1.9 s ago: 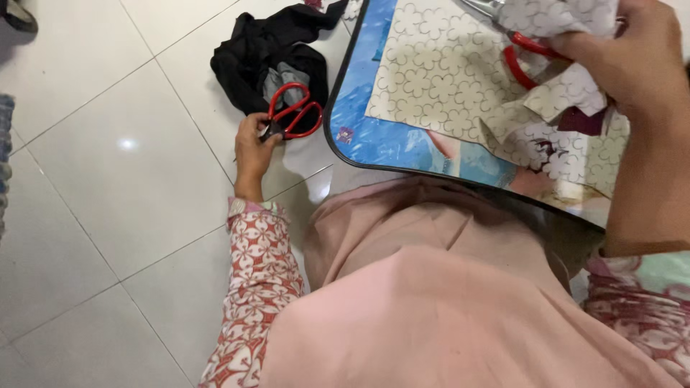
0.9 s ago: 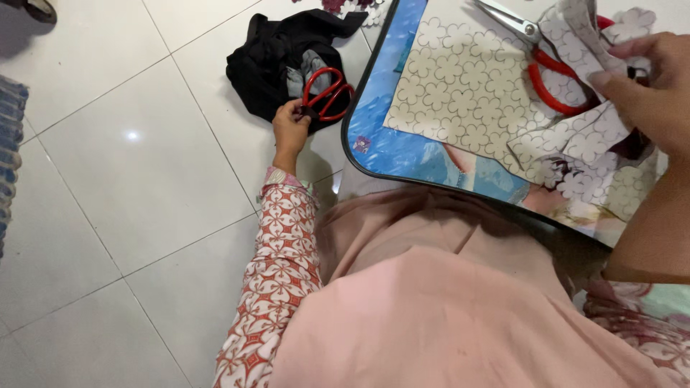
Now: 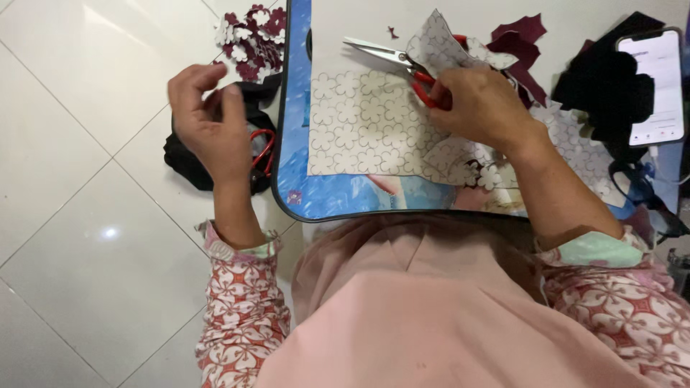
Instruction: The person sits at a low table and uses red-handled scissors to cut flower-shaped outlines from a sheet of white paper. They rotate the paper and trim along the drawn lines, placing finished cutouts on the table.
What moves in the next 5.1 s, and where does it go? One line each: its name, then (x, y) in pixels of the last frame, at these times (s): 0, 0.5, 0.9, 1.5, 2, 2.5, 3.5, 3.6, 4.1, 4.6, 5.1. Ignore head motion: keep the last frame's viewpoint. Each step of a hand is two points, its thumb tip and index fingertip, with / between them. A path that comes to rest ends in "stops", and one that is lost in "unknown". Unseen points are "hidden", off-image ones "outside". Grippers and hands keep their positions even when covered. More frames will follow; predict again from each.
large red-handled scissors with silver blades: (415, 68) (467, 8) (493, 24) (509, 24) (527, 21) (551, 38) (534, 42) (533, 38) (525, 47) (533, 49) (525, 79)
bunch of flower-patterned sheet scraps with maroon backing: (458, 102) (495, 120) stops
short flower-outlined paper piece: hidden hidden hidden hidden hidden hidden hidden (478, 74) (475, 59) (480, 50) (480, 26)
left hand: (235, 90)/(228, 76) outside (491, 3)/outside outside unknown
right hand: (438, 111)/(441, 98) (523, 37)/(504, 34) (490, 49)/(471, 28) (502, 40)/(484, 28) (541, 14)/(506, 9) (590, 8)/(547, 31) (578, 13)/(518, 31) (577, 18)/(512, 37) (513, 53)/(506, 55) (496, 61)/(503, 51) (532, 97)/(497, 84)

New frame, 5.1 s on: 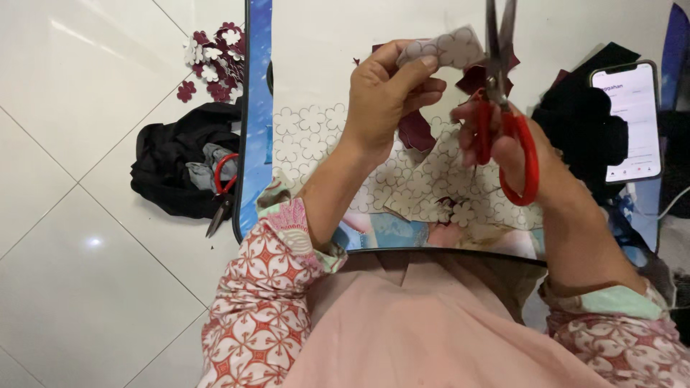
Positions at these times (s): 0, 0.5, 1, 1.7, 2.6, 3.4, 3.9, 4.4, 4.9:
large red-handled scissors with silver blades: (498, 108) (492, 122) (493, 199) (495, 241) (493, 245) (485, 242) (484, 239) (491, 241) (498, 243)
short flower-outlined paper piece: (440, 51) (435, 38) (489, 128) (490, 178) (482, 184) (476, 182) (476, 185) (478, 189) (475, 192)
left hand: (426, 63)/(432, 56) (421, 62)/(421, 48) (470, 150)/(460, 96) (476, 199)/(460, 132) (467, 203)/(459, 134) (465, 203)/(452, 133) (465, 204)/(455, 132) (469, 210)/(460, 137) (465, 213)/(458, 138)
right hand: (498, 145)/(463, 117) (509, 168)/(458, 134) (513, 264)/(455, 177) (540, 306)/(468, 213) (562, 313)/(459, 238) (541, 309)/(448, 239) (546, 304)/(449, 243) (562, 310)/(458, 248) (556, 299)/(465, 248)

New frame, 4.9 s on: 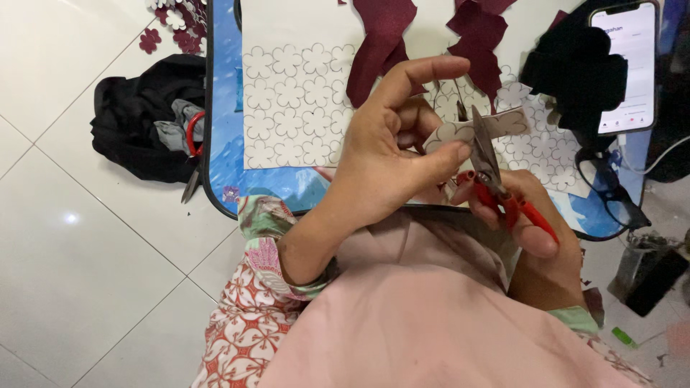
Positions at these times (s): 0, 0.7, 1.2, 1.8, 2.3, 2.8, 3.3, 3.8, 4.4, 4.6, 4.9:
large red-handled scissors with silver blades: (494, 186) (507, 188) (507, 188) (496, 187) (491, 186) (490, 180) (510, 146) (522, 43) outside outside outside
short flower-outlined paper piece: (472, 130) (459, 135) (454, 123) (453, 118) (453, 112) (452, 100) hidden hidden outside stops
long flower-outlined paper strip with maroon backing: (379, 50) (379, 50) (379, 50) (379, 50) (379, 50) (379, 50) (379, 50) (379, 50) outside outside outside
left hand: (461, 154)/(454, 71) (457, 152)/(464, 59) (445, 140)/(445, 64) (457, 134)/(435, 34) (461, 127)/(430, 40) (462, 111)/(434, 30) (427, 43)/(412, 10) outside outside outside outside
right hand: (555, 233)/(458, 198) (571, 227)/(494, 182) (577, 228)/(475, 192) (561, 235)/(473, 206) (549, 226)/(467, 205) (564, 221)/(466, 203) (580, 192)/(473, 173) (586, 61)/(471, 76) (469, 2)/(456, 0) (458, 21)/(452, 5) (453, 30)/(458, 14)

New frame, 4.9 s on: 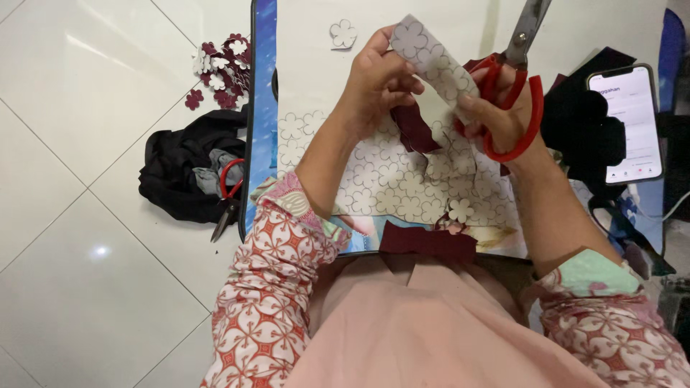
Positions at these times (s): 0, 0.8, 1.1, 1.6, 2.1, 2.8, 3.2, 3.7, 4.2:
large red-handled scissors with silver blades: (512, 67) (487, 88) (504, 126) (505, 127) (501, 171) (509, 272) (517, 267) (491, 83) (479, 112)
long flower-outlined paper strip with maroon backing: (434, 65) (380, 6) (366, 8) (347, 10) (332, 12) (257, 173) (257, 185) (404, 7) outside
left hand: (412, 58)/(415, 35) (384, 20)/(385, 4) outside/(357, 23) unknown
right hand: (462, 101)/(466, 86) (518, 108)/(455, 110) (513, 169)/(482, 142) (526, 160)/(476, 137) (461, 213)/(479, 178) (513, 282)/(520, 259) (520, 290)/(529, 259) (534, 85)/(452, 107) (502, 139)/(447, 137)

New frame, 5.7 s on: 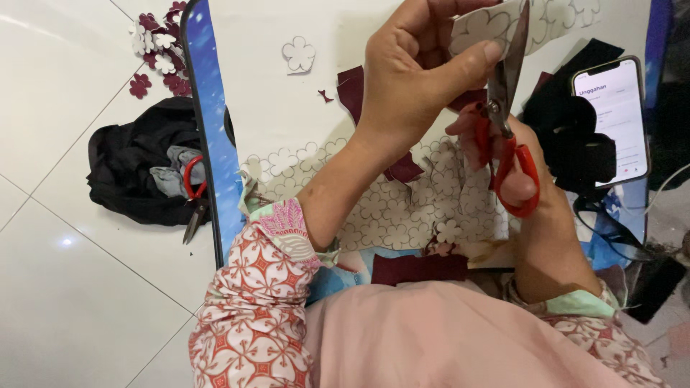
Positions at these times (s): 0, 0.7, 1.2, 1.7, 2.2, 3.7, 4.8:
large red-handled scissors with silver blades: (500, 127) (503, 123) (512, 123) (514, 124) (511, 126) (508, 125) (513, 127)
left hand: (489, 51)/(482, 20) (496, 57)/(486, 29) (493, 54)/(483, 23) (492, 51)/(484, 24) (491, 54)/(484, 28) (494, 57)/(483, 61) (491, 56)/(483, 53)
right hand: (480, 125)/(456, 132) (545, 186)/(461, 122) (489, 125)/(470, 135) (551, 174)/(478, 135) (568, 186)/(468, 146) (578, 187)/(481, 163) (586, 185)/(489, 159)

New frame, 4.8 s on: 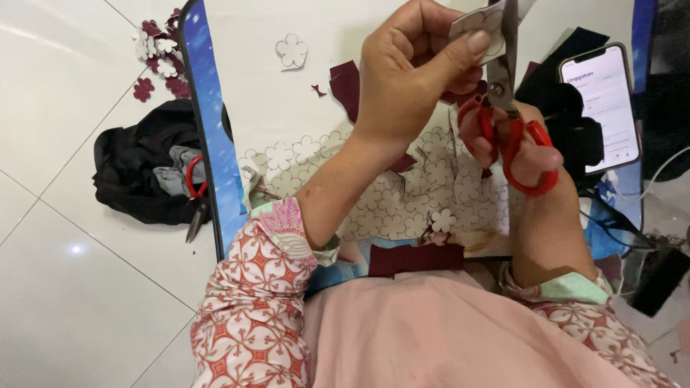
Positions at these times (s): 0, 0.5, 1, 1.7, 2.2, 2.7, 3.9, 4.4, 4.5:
large red-handled scissors with silver blades: (503, 111) (505, 109) (499, 107) (492, 68) (487, 57) (483, 127) (446, 233) stops
long flower-outlined paper strip with maroon backing: (505, 16) (518, 14) (422, 23) (345, 31) (345, 31) (330, 29) (466, 176) (462, 171) (456, 168)
single-flower paper cutout: hidden (472, 31) (451, 28) hidden hidden hidden hidden hidden hidden
left hand: (476, 39)/(470, 38) (470, 32)/(466, 32) (452, 28)/(448, 31) (299, 9)/(294, 33) (275, 33)/(264, 27) (349, 24)/(335, 13) (429, 208)/(415, 173) (427, 208)/(414, 165) (418, 198)/(404, 161)
right hand: (573, 162)/(483, 146) (575, 158)/(495, 149) (573, 148)/(494, 160) (558, 69)/(475, 110) (545, 61)/(474, 102) (512, 171)/(442, 138) (449, 270)/(426, 235) (454, 264)/(422, 233) (451, 255)/(415, 229)

